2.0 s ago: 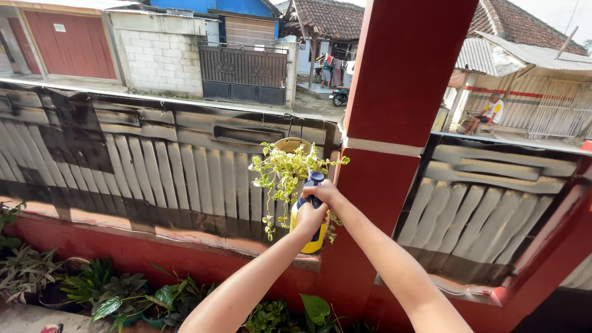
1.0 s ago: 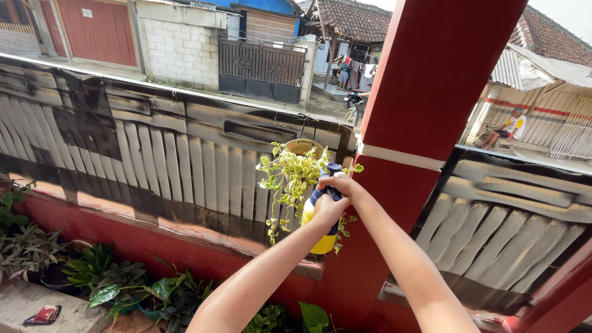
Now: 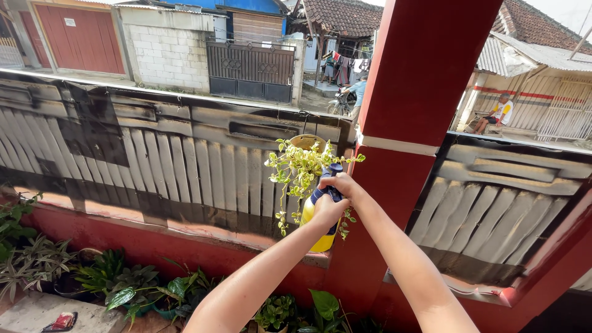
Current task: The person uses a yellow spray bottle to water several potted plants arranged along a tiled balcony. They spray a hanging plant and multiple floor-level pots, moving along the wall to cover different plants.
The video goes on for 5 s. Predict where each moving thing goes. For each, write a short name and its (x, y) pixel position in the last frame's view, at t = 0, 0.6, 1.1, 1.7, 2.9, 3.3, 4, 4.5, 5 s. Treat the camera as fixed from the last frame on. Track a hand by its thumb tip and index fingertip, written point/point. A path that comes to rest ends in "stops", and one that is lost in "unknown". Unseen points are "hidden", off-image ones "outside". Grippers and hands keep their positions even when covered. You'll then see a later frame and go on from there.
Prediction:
yellow spray bottle with blue top: (321, 214) (330, 206) (336, 197) (339, 195) (314, 188) (305, 192) (281, 190) (310, 200) (351, 225)
left hand: (346, 206)/(343, 215) (354, 197)/(351, 203) (357, 185)/(355, 191) (361, 183)/(358, 189) (340, 177)/(338, 182) (331, 184)/(329, 190) (307, 184)/(302, 189) (338, 194)/(334, 199) (380, 216)/(378, 220)
right hand: (318, 190)/(320, 187) (326, 181)/(326, 179) (333, 174)/(332, 173) (335, 173)/(333, 172) (309, 163)/(312, 163) (303, 167)/(307, 167) (280, 166)/(283, 166) (309, 175)/(312, 174) (346, 199)/(351, 199)

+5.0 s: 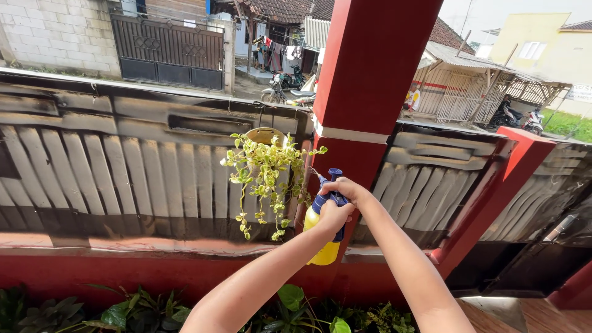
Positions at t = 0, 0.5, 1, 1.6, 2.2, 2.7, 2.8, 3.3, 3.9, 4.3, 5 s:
yellow spray bottle with blue top: (325, 222) (334, 253) (320, 272) (302, 288) (315, 265) (316, 233) (317, 228) (312, 228) (280, 225) (276, 222) (303, 205)
left hand: (352, 210)/(348, 214) (360, 238)/(353, 245) (342, 264)/(341, 271) (329, 286)/(323, 294) (340, 264)/(336, 270) (346, 233)/(337, 239) (349, 228)/(340, 234) (343, 229)/(335, 235) (315, 223)/(306, 229) (307, 214)/(301, 223) (334, 191)/(331, 196)
right hand: (319, 197)/(322, 196) (329, 231)/(331, 229) (324, 233)/(328, 231) (310, 269)/(320, 254) (319, 248)/(323, 243) (320, 217)/(324, 213) (322, 210)/(327, 207) (315, 211)/(321, 209) (284, 205)/(288, 202) (277, 197)/(282, 194) (298, 176)/(303, 174)

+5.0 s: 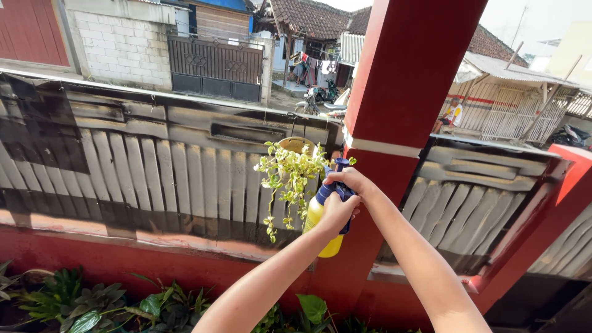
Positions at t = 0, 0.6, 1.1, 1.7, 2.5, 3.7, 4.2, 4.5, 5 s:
yellow spray bottle with blue top: (328, 213) (348, 186) (349, 182) (349, 182) (341, 179) stops
left hand: (360, 201)/(356, 206) (371, 161)/(368, 167) (367, 156)/(366, 163) (364, 155)/(366, 161) (353, 151)/(354, 156) (351, 148)/(351, 153) (351, 148)/(349, 154) (352, 148)/(350, 154) (356, 152)/(356, 157)
right hand: (325, 184)/(329, 183) (338, 159)/(342, 158) (349, 157)/(349, 156) (341, 156)/(344, 156) (329, 157)/(331, 158) (324, 156)/(327, 155) (328, 155)/(331, 153) (327, 154)/(330, 152) (332, 157)/(335, 155)

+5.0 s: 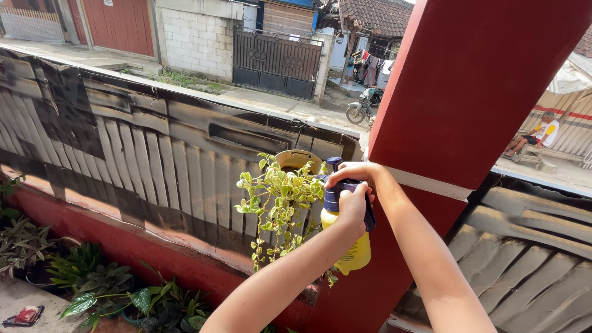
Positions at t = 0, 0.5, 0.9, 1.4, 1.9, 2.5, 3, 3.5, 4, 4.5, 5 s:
yellow spray bottle with blue top: (343, 220) (326, 268) (278, 300) outside outside outside outside outside outside outside outside
left hand: (369, 183)/(368, 190) (362, 240)/(360, 249) (314, 311)/(308, 313) outside outside outside outside outside outside outside outside
right hand: (329, 187)/(337, 184) (317, 237)/(328, 233) (286, 277)/(301, 271) outside outside outside outside outside outside outside outside

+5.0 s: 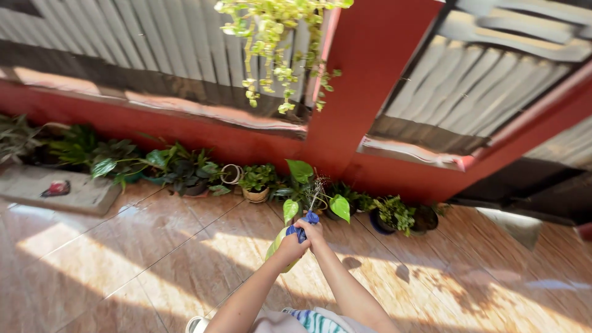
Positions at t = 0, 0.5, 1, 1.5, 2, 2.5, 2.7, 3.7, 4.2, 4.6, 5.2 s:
yellow spray bottle with blue top: (290, 241) (249, 238) (217, 242) (205, 242) (196, 242) (173, 233) (170, 236) (203, 227) (134, 209) (91, 212) (64, 211)
left hand: (312, 243)/(304, 249) (271, 238)/(266, 244) (235, 240)/(230, 246) (225, 243)/(220, 249) (213, 242)/(210, 252) (188, 228)/(190, 235) (188, 229)/(185, 236) (215, 221)/(216, 228) (147, 204)/(150, 211) (107, 207)/(110, 213) (79, 205)/(82, 212)
right hand: (292, 224)/(299, 223) (251, 220)/(257, 218) (217, 224)/(224, 222) (205, 225)/(214, 223) (202, 225)/(203, 226) (171, 217)/(176, 216) (159, 223)/(170, 218) (199, 209)/(204, 210) (127, 191)/(135, 193) (82, 195)/(92, 195) (50, 195)/(58, 196)

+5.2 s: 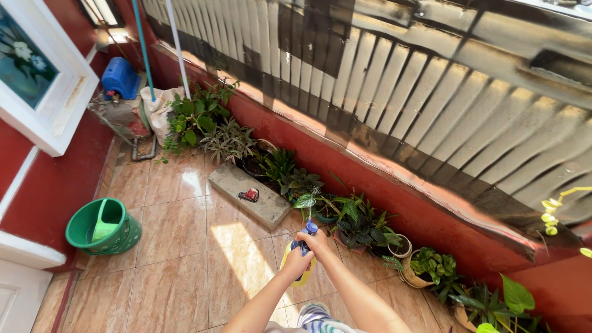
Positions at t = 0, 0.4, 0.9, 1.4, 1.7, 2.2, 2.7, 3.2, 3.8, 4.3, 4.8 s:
yellow spray bottle with blue top: (300, 255) (291, 247) (289, 214) (266, 206) (231, 193) (191, 187) (176, 183) (175, 151) (164, 121) (160, 104) (136, 120)
left hand: (311, 254)/(309, 261) (303, 241)/(302, 246) (298, 211)/(298, 218) (276, 200)/(278, 205) (243, 189)/(243, 192) (206, 185)/(206, 187) (189, 184)/(190, 191) (187, 150)/(186, 158) (177, 122)/(175, 127) (169, 103)/(168, 107) (148, 120)/(148, 125)
right hand: (298, 238)/(300, 239) (289, 228)/(296, 229) (284, 198)/(287, 199) (261, 189)/(266, 190) (229, 177)/(229, 178) (190, 172)/(193, 174) (173, 169)/(179, 171) (172, 138)/(178, 140) (159, 112)/(169, 111) (154, 94)/(164, 94) (129, 104)/(136, 105)

